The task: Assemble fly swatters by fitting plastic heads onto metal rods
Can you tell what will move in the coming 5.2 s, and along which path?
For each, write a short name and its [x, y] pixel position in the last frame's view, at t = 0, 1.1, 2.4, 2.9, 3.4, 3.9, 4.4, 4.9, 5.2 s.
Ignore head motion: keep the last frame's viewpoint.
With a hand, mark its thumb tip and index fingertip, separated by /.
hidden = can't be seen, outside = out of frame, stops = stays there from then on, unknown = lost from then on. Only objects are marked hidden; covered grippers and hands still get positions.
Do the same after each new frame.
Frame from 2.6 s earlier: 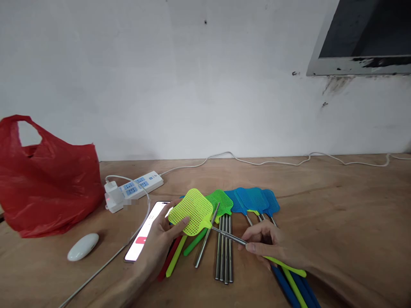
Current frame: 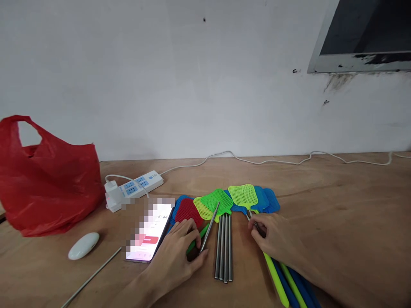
green handle grip: [196, 240] [196, 240] [196, 240] [200, 231] [201, 232] [197, 236] [199, 242] [198, 240] [201, 242]
telescopic metal rod: [208, 231] [218, 247] [273, 244] [272, 245] [271, 245] [264, 242] [263, 236] [242, 219] [242, 222]
left hand: [203, 249]/[198, 252] [206, 258]/[204, 265] [199, 230]/[200, 227] [200, 231]/[203, 225] [196, 227]/[202, 226] [200, 236]/[194, 243] [207, 244]/[203, 244] [205, 241]/[204, 240] [208, 246]/[206, 246]
right hand: [257, 229]/[252, 233] [244, 236]/[232, 221] [251, 212]/[244, 212] [249, 213]/[242, 214] [248, 214]/[244, 203] [248, 208]/[245, 218] [258, 201]/[255, 213] [255, 204]/[249, 211] [252, 212]/[252, 217]

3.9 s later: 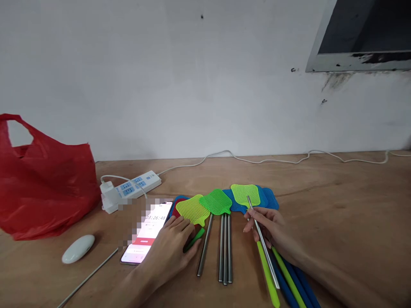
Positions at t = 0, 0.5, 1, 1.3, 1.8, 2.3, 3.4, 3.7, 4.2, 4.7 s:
green swatter head: [216, 202] [216, 202] [216, 202] [216, 202] [216, 202] [216, 202] [202, 228] [201, 228] [200, 224] [198, 221]
green handle grip: [195, 239] [196, 245] [195, 244] [199, 246] [215, 249] [228, 192] [255, 234] [252, 231] [282, 250] [296, 276]
telescopic metal rod: [263, 243] [262, 237] [241, 219] [241, 223] [239, 232] [251, 195] [281, 218] [268, 208] [259, 208] [241, 250]
left hand: [198, 237]/[192, 244] [205, 245]/[202, 246] [203, 242]/[203, 242] [206, 248]/[205, 247] [209, 253]/[208, 254] [204, 239]/[207, 225] [202, 247]/[200, 225] [202, 246]/[199, 223] [202, 242]/[197, 217] [202, 237]/[196, 215]
right hand: [247, 209]/[244, 219] [257, 201]/[254, 213] [254, 204]/[248, 212] [251, 212]/[251, 218] [244, 220]/[243, 226] [263, 197]/[257, 195] [297, 206]/[285, 215] [264, 210]/[257, 212] [258, 204]/[248, 198] [244, 256]/[233, 247]

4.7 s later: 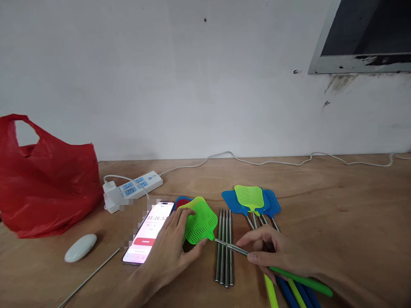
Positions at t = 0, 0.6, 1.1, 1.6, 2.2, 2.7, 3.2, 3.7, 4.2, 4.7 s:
green swatter head: [200, 222] [200, 221] [195, 221] [198, 226] [198, 223] [226, 182] [247, 175] [289, 203] [278, 205] [298, 191]
green handle grip: [301, 280] [300, 280] [300, 280] [299, 283] [298, 279] [287, 266] [290, 269] [214, 232] [211, 244] [204, 234]
telescopic metal rod: [243, 252] [241, 250] [241, 246] [242, 249] [242, 245] [255, 220] [268, 222] [246, 218] [236, 228] [244, 206]
left hand: [203, 238]/[198, 216] [205, 237]/[196, 215] [191, 217]/[187, 203] [194, 221]/[192, 207] [196, 224]/[192, 201] [193, 218]/[196, 212] [198, 223]/[198, 235] [200, 237]/[213, 236] [213, 246]/[215, 243] [204, 238]/[206, 242]
right hand: [246, 258]/[235, 249] [244, 255]/[234, 247] [243, 250]/[234, 242] [243, 255]/[232, 245] [243, 251]/[233, 239] [250, 211]/[247, 215] [257, 203]/[253, 210] [266, 202]/[254, 207] [258, 212]/[244, 211] [281, 190]/[275, 194]

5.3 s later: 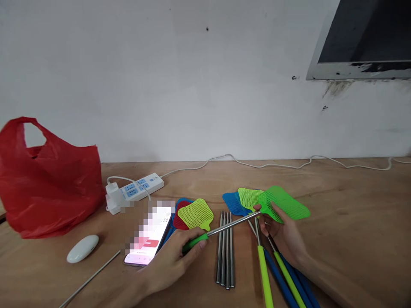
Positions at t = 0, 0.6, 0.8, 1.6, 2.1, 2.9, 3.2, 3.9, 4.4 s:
green swatter head: [284, 204] [277, 210] [274, 215] [291, 204] [281, 207] [279, 209] [277, 211] [275, 219] [275, 221]
green handle grip: [194, 243] [196, 248] [196, 250] [199, 248] [197, 243] [196, 245] [195, 246] [199, 252] [200, 253]
telescopic metal rod: [233, 224] [227, 233] [225, 237] [228, 232] [226, 228] [225, 232] [224, 233] [225, 239] [226, 241]
left hand: [205, 244]/[209, 240] [210, 245]/[213, 248] [212, 247]/[213, 250] [212, 244]/[211, 250] [209, 241]/[208, 246] [210, 242]/[209, 249] [211, 243]/[210, 250] [213, 250]/[212, 260] [215, 253]/[211, 263]
right hand: [267, 202]/[259, 209] [256, 214]/[243, 219] [248, 223]/[234, 226] [275, 200]/[276, 215] [261, 208]/[252, 217] [260, 210]/[253, 221] [257, 213]/[249, 222] [249, 224]/[236, 232] [249, 226]/[236, 236]

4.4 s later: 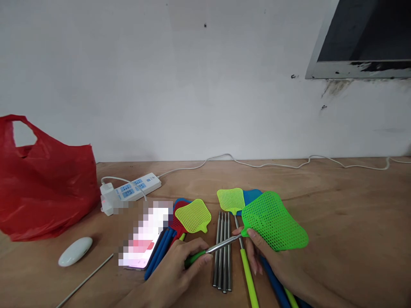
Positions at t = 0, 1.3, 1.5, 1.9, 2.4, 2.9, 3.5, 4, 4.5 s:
green swatter head: [274, 222] [246, 187] [248, 196] [248, 203] stops
green handle grip: [195, 258] [285, 282] [282, 281] [290, 305] stops
telescopic metal rod: [222, 244] [268, 239] [266, 242] [259, 228] stops
telescopic metal rod: [229, 252] [229, 252] [229, 252] [229, 252] [230, 251] [239, 253] [242, 256] [246, 253] [249, 225]
lime handle grip: [182, 237] hidden hidden hidden hidden hidden hidden [181, 267] [202, 249]
left hand: [212, 255]/[208, 265] [206, 247]/[198, 266] [198, 238]/[197, 248] [186, 231]/[181, 241] [200, 247]/[191, 257] [198, 245]/[186, 259] [196, 245]/[190, 255] [189, 241]/[189, 244] [206, 251]/[206, 248]
right hand: [247, 228]/[234, 237] [255, 208]/[267, 227] [253, 214]/[266, 231] [250, 225]/[254, 233] [239, 259]/[229, 255] [240, 266]/[239, 269] [237, 270]/[244, 266] [249, 258]/[246, 257] [248, 223]/[253, 213]

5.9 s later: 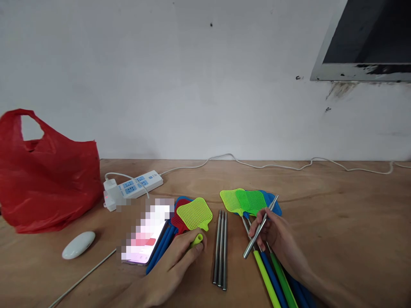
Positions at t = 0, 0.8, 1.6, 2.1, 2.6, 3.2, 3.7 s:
telescopic metal rod: [261, 227] [267, 236] [246, 231] [243, 241] [237, 241] [253, 225] hidden
lime handle grip: [196, 242] [200, 242] [199, 245] [199, 254] [197, 252] [221, 244] hidden
left hand: [203, 242]/[204, 254] [200, 245]/[215, 227] [206, 249]/[215, 239] [211, 259]/[215, 259] [209, 253]/[211, 258] [202, 242]/[210, 232] [198, 236]/[203, 223]
right hand: [265, 208]/[260, 223] [264, 209]/[261, 228] [255, 225]/[245, 227] [246, 240]/[239, 235] [247, 235]/[246, 240] [264, 216]/[259, 219] unknown

